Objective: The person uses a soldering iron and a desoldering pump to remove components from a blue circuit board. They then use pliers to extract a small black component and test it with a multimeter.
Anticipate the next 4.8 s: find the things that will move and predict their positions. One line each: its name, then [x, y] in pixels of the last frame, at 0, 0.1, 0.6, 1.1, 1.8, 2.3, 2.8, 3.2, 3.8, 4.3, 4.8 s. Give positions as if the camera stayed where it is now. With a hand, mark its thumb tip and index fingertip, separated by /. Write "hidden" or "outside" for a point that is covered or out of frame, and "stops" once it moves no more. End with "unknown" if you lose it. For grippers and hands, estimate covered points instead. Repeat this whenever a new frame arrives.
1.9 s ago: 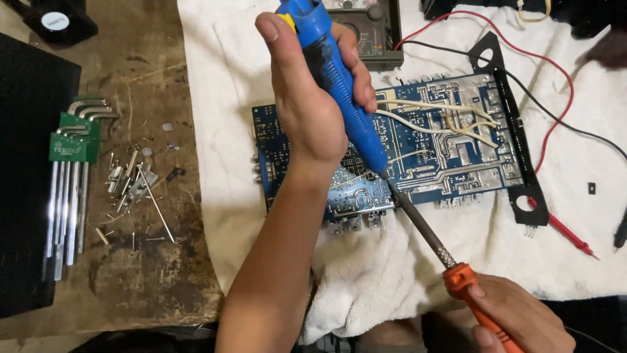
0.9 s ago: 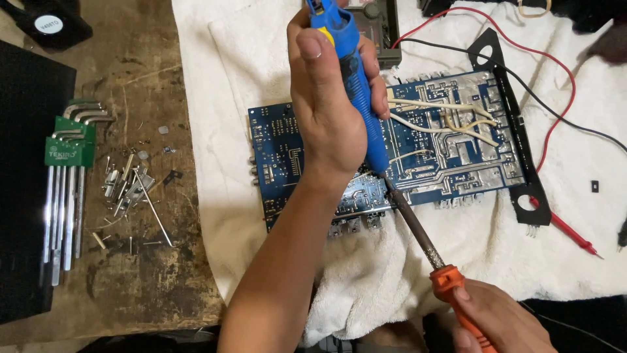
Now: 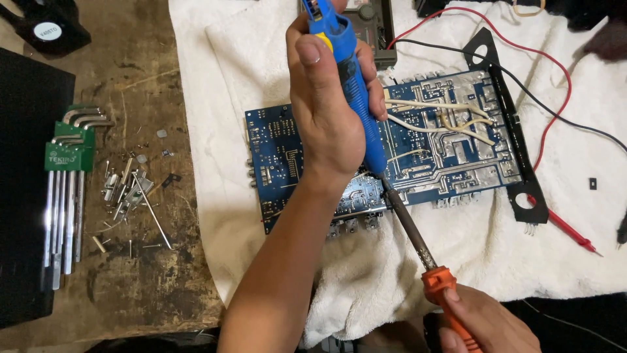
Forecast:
blue desoldering pump: [351, 76] [350, 75] [361, 77] [293, 68] [316, 91] [315, 90] [315, 90] [317, 91] [317, 90] [316, 86] [319, 92]
orange-handled soldering iron: [437, 278] [437, 279] [439, 278] [470, 282] [466, 259] [485, 231] [491, 245] [469, 256] [446, 273] [491, 269] [459, 268]
left hand: [305, 53]/[344, 13] [304, 54]/[344, 12] [333, 57]/[358, 14] [227, 12]/outside [330, 121]/[305, 77] [329, 121]/[305, 89] [330, 122]/[302, 79] [329, 122]/[304, 83] [329, 121]/[307, 87] [324, 119]/[305, 87] [328, 122]/[308, 89]
right hand: [452, 321]/[446, 285] [451, 322]/[447, 286] [454, 318]/[448, 282] [488, 288]/[471, 293] [498, 299]/[489, 267] [542, 251]/[512, 227] [540, 287]/[518, 250] [508, 294]/[494, 257] [456, 287]/[477, 320] [512, 316]/[500, 277] [485, 309]/[466, 274]

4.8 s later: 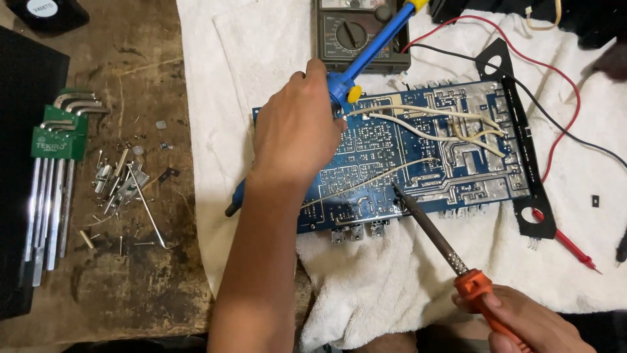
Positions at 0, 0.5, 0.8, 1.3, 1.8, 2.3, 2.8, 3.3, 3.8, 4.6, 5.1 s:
orange-handled soldering iron: [469, 280] [488, 266] [499, 253] [501, 246] [493, 260] [473, 279] [469, 278] [474, 276] [472, 275] [503, 246] [517, 184]
left hand: [342, 123]/[323, 87] [341, 122]/[320, 84] [342, 122]/[320, 84] [342, 123]/[317, 74] [342, 123]/[321, 83] [342, 123]/[319, 82] [342, 122]/[320, 84] [344, 121]/[322, 85] [344, 123]/[319, 78] stops
right hand: [495, 324]/[477, 287] [531, 312]/[513, 277] [557, 284]/[529, 258] [560, 269]/[533, 246] [537, 303]/[518, 267] [504, 318]/[490, 288] [496, 318]/[490, 287] [513, 324]/[498, 287] [505, 318]/[495, 284] [562, 274]/[532, 245] [581, 173]/[539, 173]

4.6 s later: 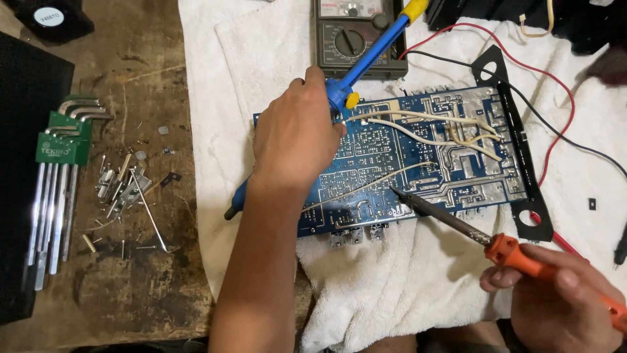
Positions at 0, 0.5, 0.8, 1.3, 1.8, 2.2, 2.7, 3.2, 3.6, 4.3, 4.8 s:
orange-handled soldering iron: [501, 249] [514, 188] [511, 181] [515, 208] [511, 223] [507, 225] [506, 221] [507, 221] [506, 223] [512, 235] [506, 239]
right hand: [560, 277]/[530, 248] [576, 177]/[535, 178] [565, 169]/[532, 168] [583, 212]/[545, 201] [570, 241]/[537, 222] [563, 241]/[528, 224] [558, 235]/[530, 222] [566, 243]/[535, 223] [562, 242]/[528, 225] [570, 263]/[533, 238] [563, 274]/[526, 245]

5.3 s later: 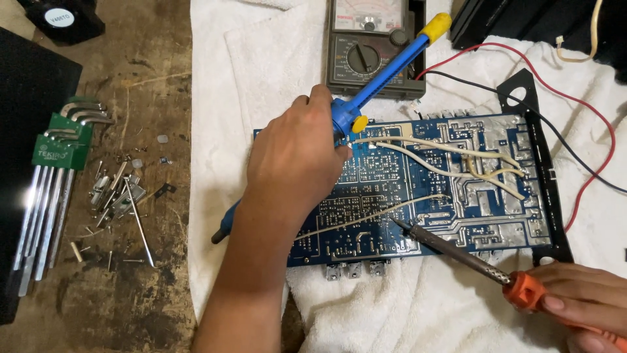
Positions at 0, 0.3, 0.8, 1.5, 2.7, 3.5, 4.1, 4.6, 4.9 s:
right hand: [582, 339]/[544, 297] [583, 341]/[545, 299] [586, 348]/[545, 299] [576, 347]/[540, 300] [575, 349]/[546, 301] [567, 351]/[541, 309] [574, 351]/[543, 306] stops

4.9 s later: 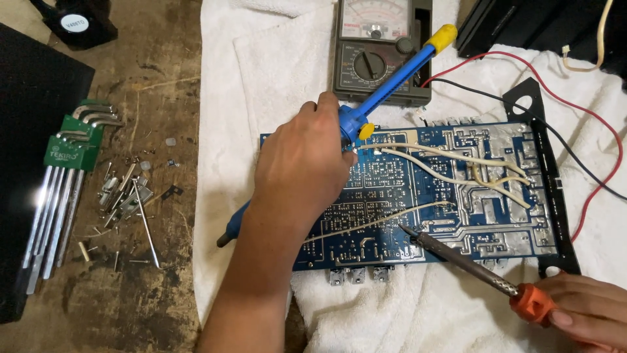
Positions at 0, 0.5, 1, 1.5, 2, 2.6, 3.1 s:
blue desoldering pump: [348, 125] [348, 125] [351, 124] [350, 124] [251, 102] [565, 126] [504, 148]
orange-handled soldering iron: [528, 300] [527, 301] [528, 302] [532, 298] outside outside outside
blue circuit board: [406, 196] [406, 196] [405, 198] [408, 198] [459, 226] outside outside
left hand: [354, 157]/[334, 126] [356, 158]/[334, 123] [353, 158]/[334, 122] [354, 156]/[335, 127] [398, 161]/[354, 125] outside outside
right hand: outside/[551, 312] outside/[540, 321] outside/[545, 319] [592, 349]/[555, 306] outside outside outside

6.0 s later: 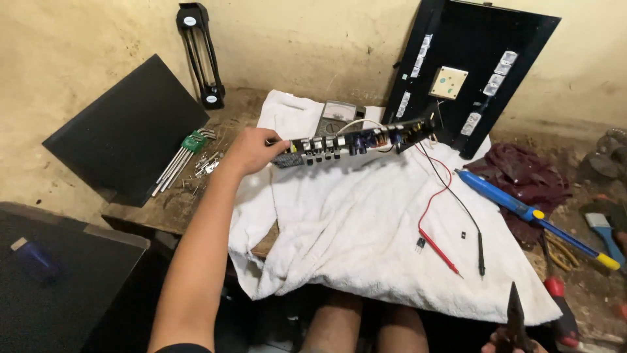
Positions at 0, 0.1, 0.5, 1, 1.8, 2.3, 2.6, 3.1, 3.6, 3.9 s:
blue circuit board: [353, 143] [347, 131] [337, 121] [327, 120] [330, 121] [330, 121] [332, 121] [332, 121] [340, 125] [340, 125]
dark needle-nose pliers: hidden hidden [345, 156] [337, 152] [336, 148] [338, 146] [338, 147] [346, 155] [396, 230] [424, 268]
small black component: hidden hidden hidden hidden hidden hidden hidden [333, 124] [367, 199] [385, 222]
left hand: [289, 143]/[280, 149] [285, 122]/[278, 131] [278, 108]/[278, 108] [274, 115]/[282, 114] [272, 116]/[280, 115] [273, 116]/[280, 117] [273, 118]/[282, 120] [272, 115]/[279, 117] [276, 108]/[270, 100] [380, 207]/[385, 200]

